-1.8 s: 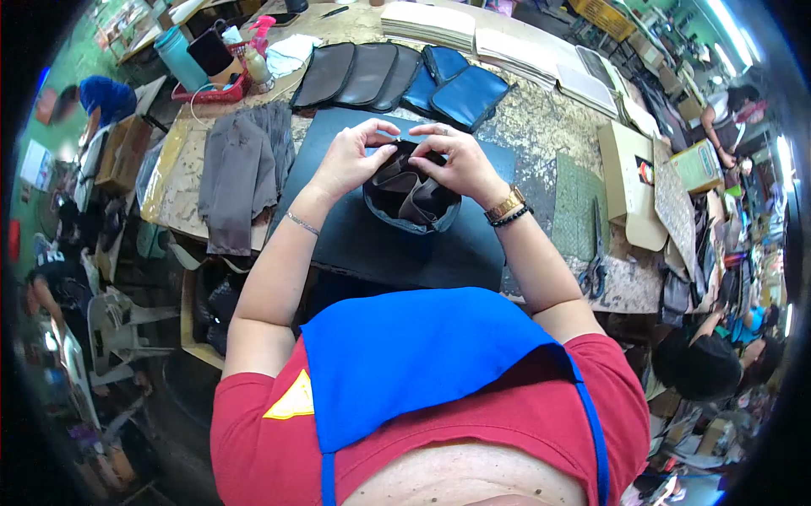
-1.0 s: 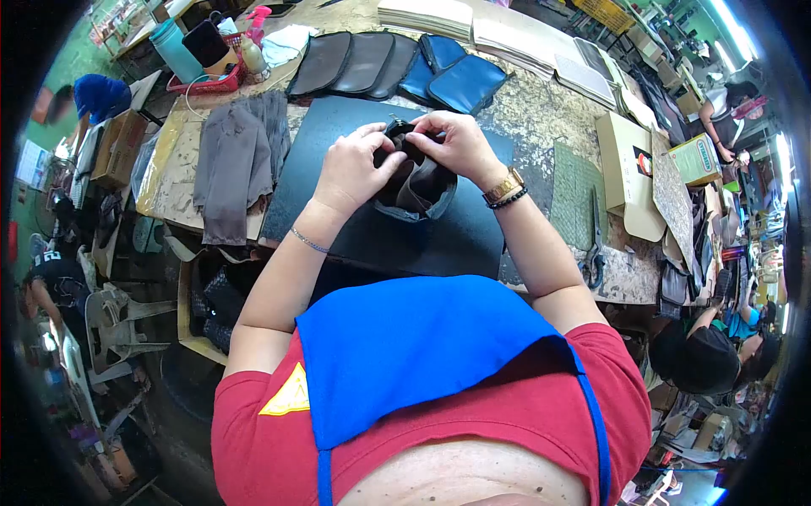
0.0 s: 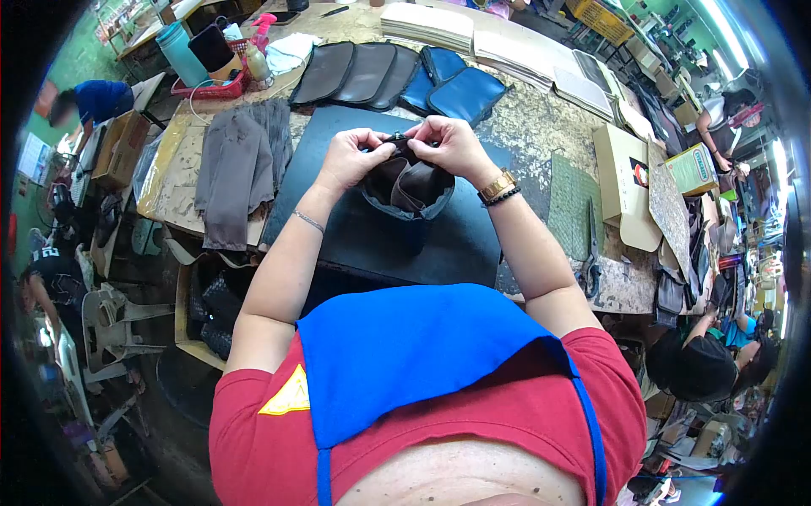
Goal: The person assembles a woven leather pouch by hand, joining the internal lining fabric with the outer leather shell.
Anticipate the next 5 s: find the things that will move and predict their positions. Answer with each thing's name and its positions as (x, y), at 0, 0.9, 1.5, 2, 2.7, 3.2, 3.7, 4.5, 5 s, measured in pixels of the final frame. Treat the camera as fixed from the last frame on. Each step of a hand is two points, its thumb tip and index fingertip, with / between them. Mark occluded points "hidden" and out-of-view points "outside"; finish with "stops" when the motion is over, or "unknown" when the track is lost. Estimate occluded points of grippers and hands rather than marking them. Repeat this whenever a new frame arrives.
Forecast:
black woven leather pouch with brown lining: (408, 180) (418, 184) (425, 188) (427, 204) (425, 211) stops
left hand: (393, 149)/(384, 154) (395, 139)/(378, 147) (410, 138)/(395, 114) (283, 52)/(280, 16) (469, 331)/(533, 156) (498, 346)/(577, 200) (531, 326)/(595, 193) (540, 321)/(590, 194) (526, 344)/(579, 213)
right hand: (412, 144)/(417, 145) (407, 136)/(409, 119) (421, 129)/(422, 122) (445, 152)/(438, 142) unknown

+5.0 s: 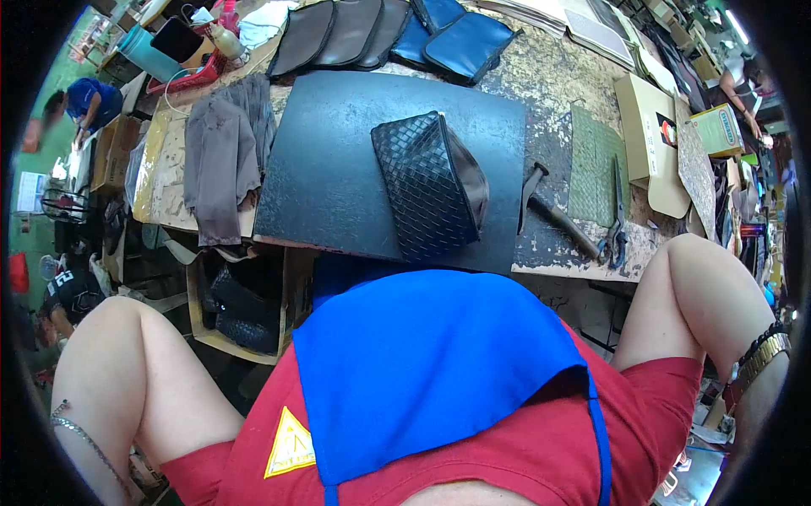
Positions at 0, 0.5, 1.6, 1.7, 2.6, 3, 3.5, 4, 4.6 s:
black woven leather pouch with brown lining: (427, 185) (427, 185) (427, 185) (427, 185) (427, 185) (427, 185) (427, 185) (429, 182) (390, 138)
left hand: (514, 492)/(661, 376) (507, 485)/(646, 358) outside/(584, 420) outside/(579, 426) outside/(535, 467) outside/(560, 427) outside (412, 265)/(408, 187) (313, 114)/(333, 100)

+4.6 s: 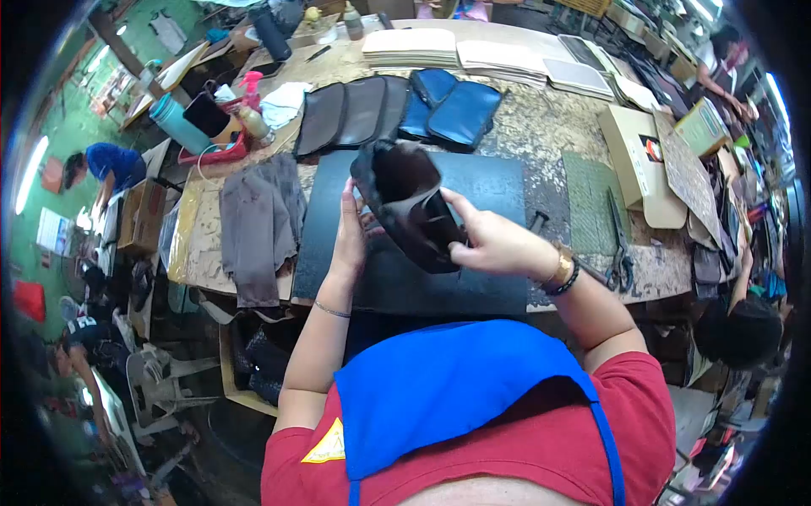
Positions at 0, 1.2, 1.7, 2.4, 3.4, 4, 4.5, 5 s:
black woven leather pouch with brown lining: (408, 206) (408, 242) (408, 246) (406, 242) (408, 246) (405, 245) (410, 249) (420, 241)
left hand: (343, 190)/(356, 177) (373, 241)/(385, 240) (381, 233)/(380, 231) (380, 219)/(374, 223) (379, 210)/(376, 203) (385, 208)/(381, 202) (393, 209)/(390, 207) (412, 211)/(400, 195)
right hand: (457, 246)/(444, 186) (417, 215)/(410, 204) (413, 222)/(412, 214) (395, 207)/(399, 202) (396, 207)/(404, 206) (409, 207)/(419, 203) (410, 207)/(413, 200) (439, 197)/(425, 179)

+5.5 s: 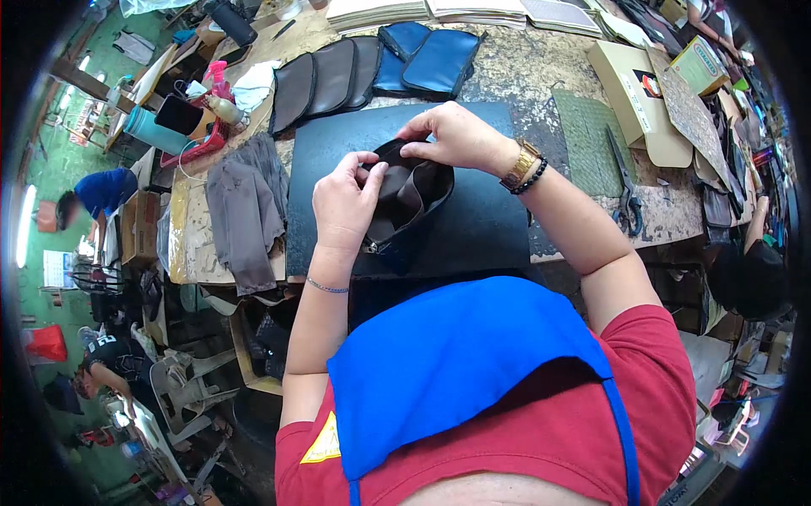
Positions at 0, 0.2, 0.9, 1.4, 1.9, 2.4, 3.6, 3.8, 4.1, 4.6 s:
black woven leather pouch with brown lining: (407, 202) (404, 200) (407, 198) (358, 179) (357, 191) (360, 193) (374, 199) (377, 198) (385, 203) (389, 204)
left hand: (384, 165)/(374, 166) (381, 169)/(372, 164) (385, 160)/(387, 161) (356, 149)/(355, 146) (356, 163)/(355, 160) (363, 162)/(354, 163) (356, 169)/(350, 171) (361, 172)/(354, 173) (367, 176)/(361, 173) (363, 182)/(360, 176)
right hand: (406, 154)/(403, 138) (407, 149)/(403, 133) (409, 141)/(404, 131) (386, 146)/(395, 143) (399, 157)/(406, 161) (392, 158)/(398, 158) (401, 164)/(404, 161) (395, 165)/(399, 165) (398, 166)/(404, 164) (402, 170)/(407, 168)

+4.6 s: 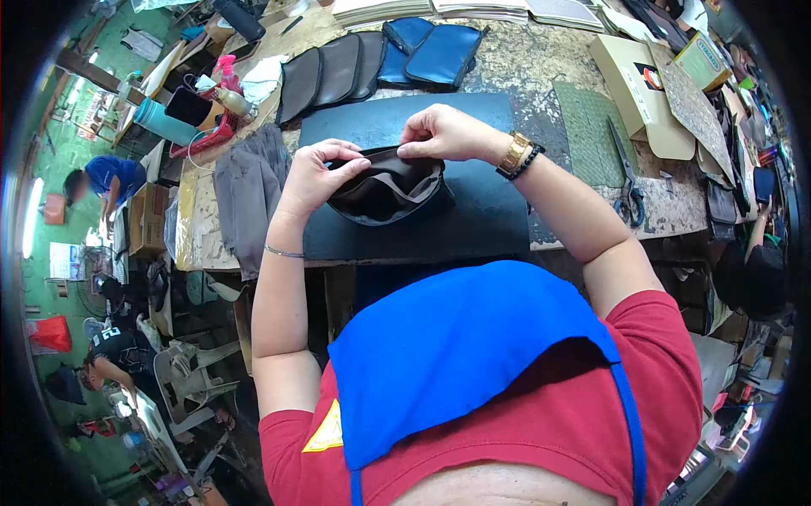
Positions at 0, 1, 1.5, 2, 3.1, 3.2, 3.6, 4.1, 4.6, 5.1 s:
black woven leather pouch with brown lining: (389, 187) (389, 183) (397, 185) (394, 184) (397, 133) (403, 117) (402, 148) (413, 166) (421, 168) (422, 171)
left hand: (364, 165)/(362, 160) (350, 161)/(347, 159) (356, 161)/(349, 154) (347, 171)/(346, 158) (345, 123)/(324, 101) (372, 146)/(348, 124) (376, 163)/(370, 139) (381, 153)/(382, 156) (376, 164)/(379, 161) (376, 163)/(380, 160)
right hand: (402, 155)/(407, 153) (383, 152)/(387, 149) (365, 155)/(370, 152) (372, 153)/(376, 147) (419, 87)/(418, 61) (440, 99)/(441, 64) (432, 147)/(434, 121) (401, 137)/(407, 135) (415, 143)/(418, 140) (411, 141)/(417, 134)

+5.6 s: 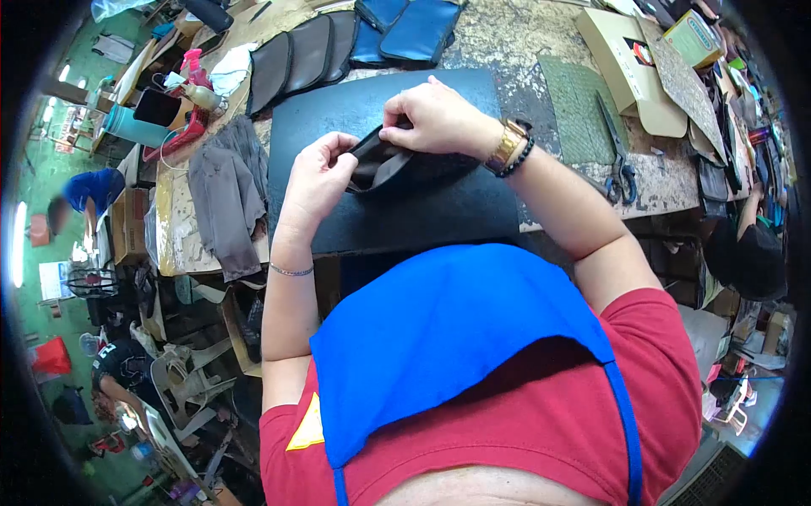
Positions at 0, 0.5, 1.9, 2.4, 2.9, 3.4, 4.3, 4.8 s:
black woven leather pouch with brown lining: (395, 162) (391, 173) (357, 171) (347, 160) (349, 166) (356, 159) (346, 139) (362, 134)
left hand: (349, 158)/(359, 151) (373, 149)/(374, 121) (343, 132)/(332, 106) (330, 133)/(329, 99) (348, 120)/(347, 90) (352, 115)/(353, 87) (327, 119)/(311, 105) (369, 184)/(369, 170)
right hand: (388, 138)/(396, 132) (391, 146)/(397, 139) (355, 128)/(364, 119) (357, 112)/(366, 103) (363, 113)/(370, 105) (379, 100)/(374, 85) (387, 200)/(377, 176) (394, 179)/(386, 167)

